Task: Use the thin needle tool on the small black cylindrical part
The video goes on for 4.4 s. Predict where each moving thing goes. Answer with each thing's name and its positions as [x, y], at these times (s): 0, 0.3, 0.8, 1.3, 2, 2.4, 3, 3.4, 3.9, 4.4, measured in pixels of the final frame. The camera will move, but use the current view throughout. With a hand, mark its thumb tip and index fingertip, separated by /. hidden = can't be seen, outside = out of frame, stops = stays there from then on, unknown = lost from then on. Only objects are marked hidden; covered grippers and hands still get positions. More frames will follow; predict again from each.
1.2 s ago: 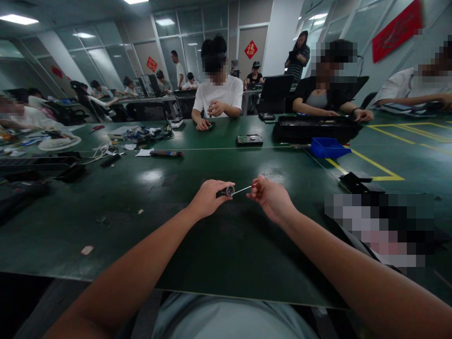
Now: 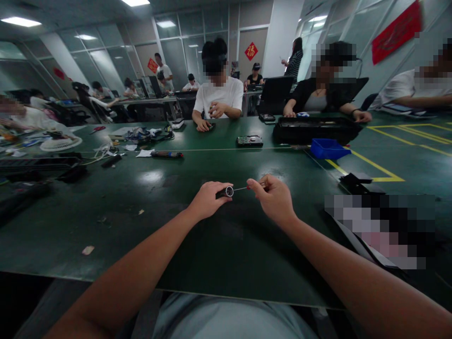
right hand: [249, 180]/[256, 190] [250, 184]/[247, 182] [254, 178]/[249, 174] [255, 178]/[248, 176] [252, 181]/[250, 174] [254, 178]/[251, 180] [262, 171]/[258, 179] [256, 175]/[252, 181] [252, 179]/[250, 182] [251, 180]/[249, 183]

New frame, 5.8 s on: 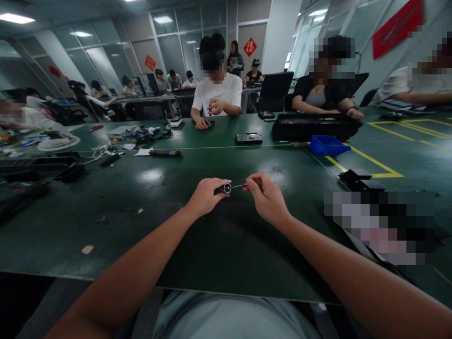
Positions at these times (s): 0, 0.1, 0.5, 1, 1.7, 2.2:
left hand: [228, 194]/[232, 183] [228, 194]/[232, 183] [227, 196]/[232, 184] [227, 197]/[232, 185] [226, 197]/[231, 185] [223, 187]/[224, 175]

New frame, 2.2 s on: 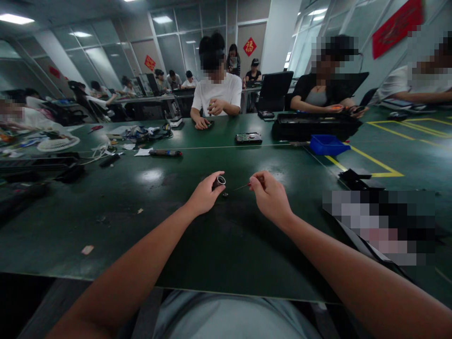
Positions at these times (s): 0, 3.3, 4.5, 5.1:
small black cylindrical part: hidden hidden [30, 207] [175, 180]

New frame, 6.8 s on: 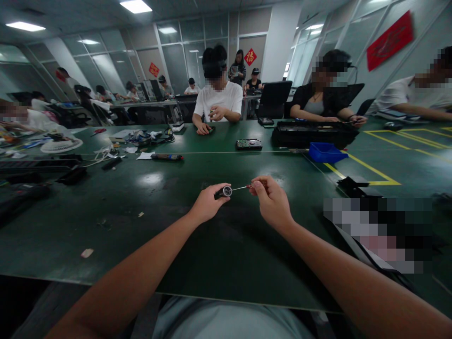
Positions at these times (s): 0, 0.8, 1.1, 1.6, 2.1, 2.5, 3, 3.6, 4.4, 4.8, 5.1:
right hand: [255, 181]/[251, 183] [249, 190]/[243, 190] [250, 185]/[244, 190] [253, 184]/[251, 182] [259, 175]/[256, 183] [260, 177]/[256, 180] [255, 183]/[251, 183] [252, 185]/[249, 186] [253, 184]/[249, 185] [252, 182]/[250, 185] [249, 185]/[246, 187]

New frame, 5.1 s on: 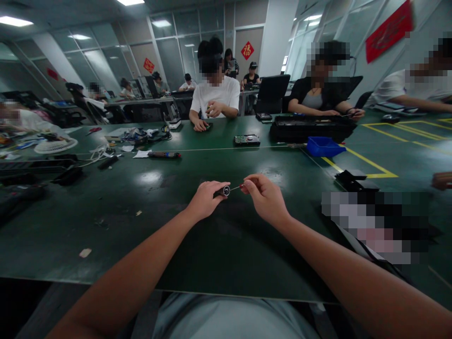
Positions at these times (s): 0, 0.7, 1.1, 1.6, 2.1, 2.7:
left hand: [225, 196]/[232, 184] [225, 195]/[230, 184] [225, 196]/[230, 185] [225, 198]/[230, 186] [224, 196]/[227, 184] [228, 184]/[225, 185]
right hand: [246, 181]/[243, 182] [249, 179]/[247, 181] [248, 180]/[246, 182] [250, 179]/[248, 182] [254, 176]/[252, 180] [256, 175]/[253, 178]

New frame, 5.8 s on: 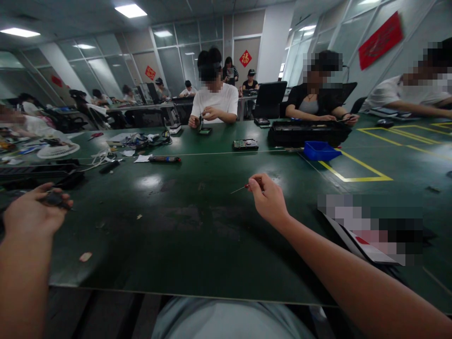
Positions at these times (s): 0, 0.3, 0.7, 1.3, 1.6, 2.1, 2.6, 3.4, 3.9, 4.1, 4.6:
small black cylindrical part: [55, 200] [134, 184] [205, 187] [217, 196] stops
left hand: [53, 195]/[51, 190] [136, 181]/[137, 169] [205, 187]/[212, 176] [219, 201]/[225, 190] [223, 199]/[227, 187] stops
right hand: [251, 180]/[249, 183] [250, 181]/[248, 183] [251, 180]/[249, 183] [248, 181]/[246, 184] [246, 184]/[243, 183] [239, 187]/[251, 197] [241, 194]/[236, 191] [242, 189]/[236, 188] [246, 182]/[243, 184] [251, 177]/[247, 182] [250, 178]/[248, 182]

